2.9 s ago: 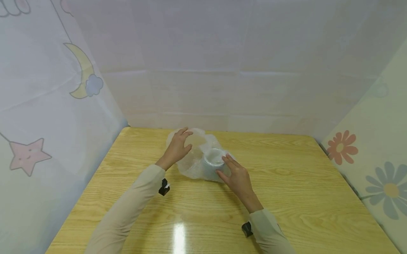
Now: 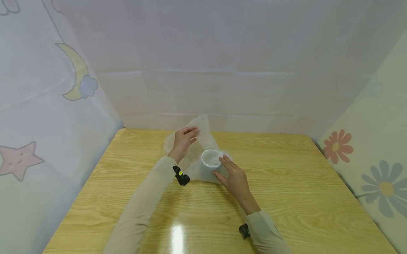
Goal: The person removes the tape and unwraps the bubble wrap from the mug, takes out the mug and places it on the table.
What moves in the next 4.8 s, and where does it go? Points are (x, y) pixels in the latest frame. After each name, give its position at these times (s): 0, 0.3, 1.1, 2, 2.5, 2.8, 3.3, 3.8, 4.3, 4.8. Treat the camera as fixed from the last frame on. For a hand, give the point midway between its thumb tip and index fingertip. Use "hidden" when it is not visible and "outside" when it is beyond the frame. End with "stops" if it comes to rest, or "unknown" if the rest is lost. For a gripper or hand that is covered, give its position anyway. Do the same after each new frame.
left hand: (202, 128) (199, 128) (189, 137) (190, 137) (191, 142) (199, 148) (208, 158) stops

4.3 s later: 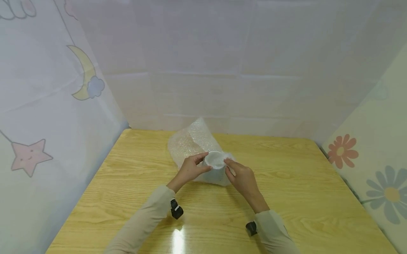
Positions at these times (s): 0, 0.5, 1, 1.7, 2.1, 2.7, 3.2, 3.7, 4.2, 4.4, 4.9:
clear bubble wrap sheet: (202, 155) (202, 155) (202, 155) (203, 155) (203, 155) (206, 157) (209, 159) (211, 160) stops
right hand: (229, 165) (230, 165) (233, 163) (231, 164) (234, 162) (242, 161) (248, 161) (252, 161) (257, 164) (258, 165) (260, 168)

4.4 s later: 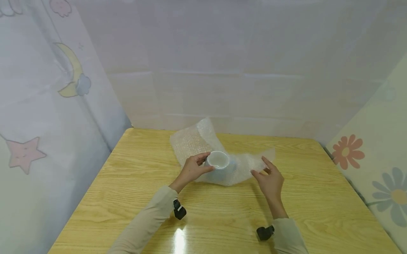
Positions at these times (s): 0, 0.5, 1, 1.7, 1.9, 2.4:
right hand: (262, 165) (263, 168) (265, 173) (267, 169) (271, 166) (268, 157)

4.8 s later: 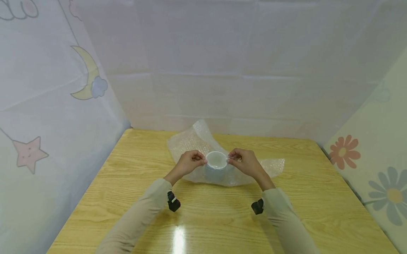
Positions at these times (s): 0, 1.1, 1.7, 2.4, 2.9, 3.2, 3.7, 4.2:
left hand: (210, 162) (207, 159) (204, 160) (203, 164) (202, 169) (201, 173) (201, 183) (201, 179)
right hand: (232, 160) (238, 159) (241, 161) (243, 165) (244, 169) (246, 175) (247, 186) (247, 180)

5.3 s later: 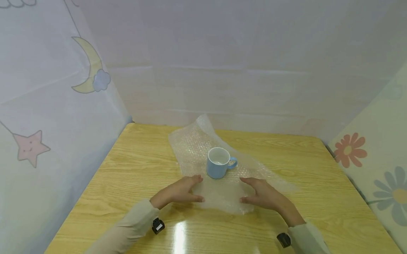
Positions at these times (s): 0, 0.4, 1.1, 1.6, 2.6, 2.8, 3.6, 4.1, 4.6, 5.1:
left hand: (207, 190) (209, 195) (209, 199) (203, 187) (196, 182) (196, 184) (191, 185) (188, 180) stops
right hand: (245, 190) (247, 192) (249, 194) (251, 182) (266, 173) (267, 174) (269, 181) (268, 188) (269, 185) (264, 179)

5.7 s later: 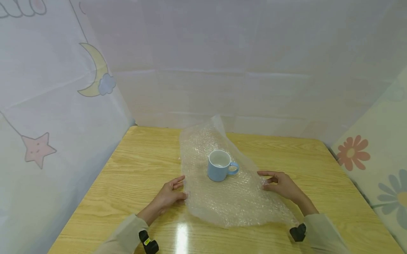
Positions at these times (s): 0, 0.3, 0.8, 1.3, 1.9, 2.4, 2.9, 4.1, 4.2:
left hand: (190, 187) (190, 187) (190, 187) (188, 185) (187, 185) (186, 184) (186, 182) (184, 178) (184, 177)
right hand: (265, 181) (265, 182) (265, 183) (265, 184) stops

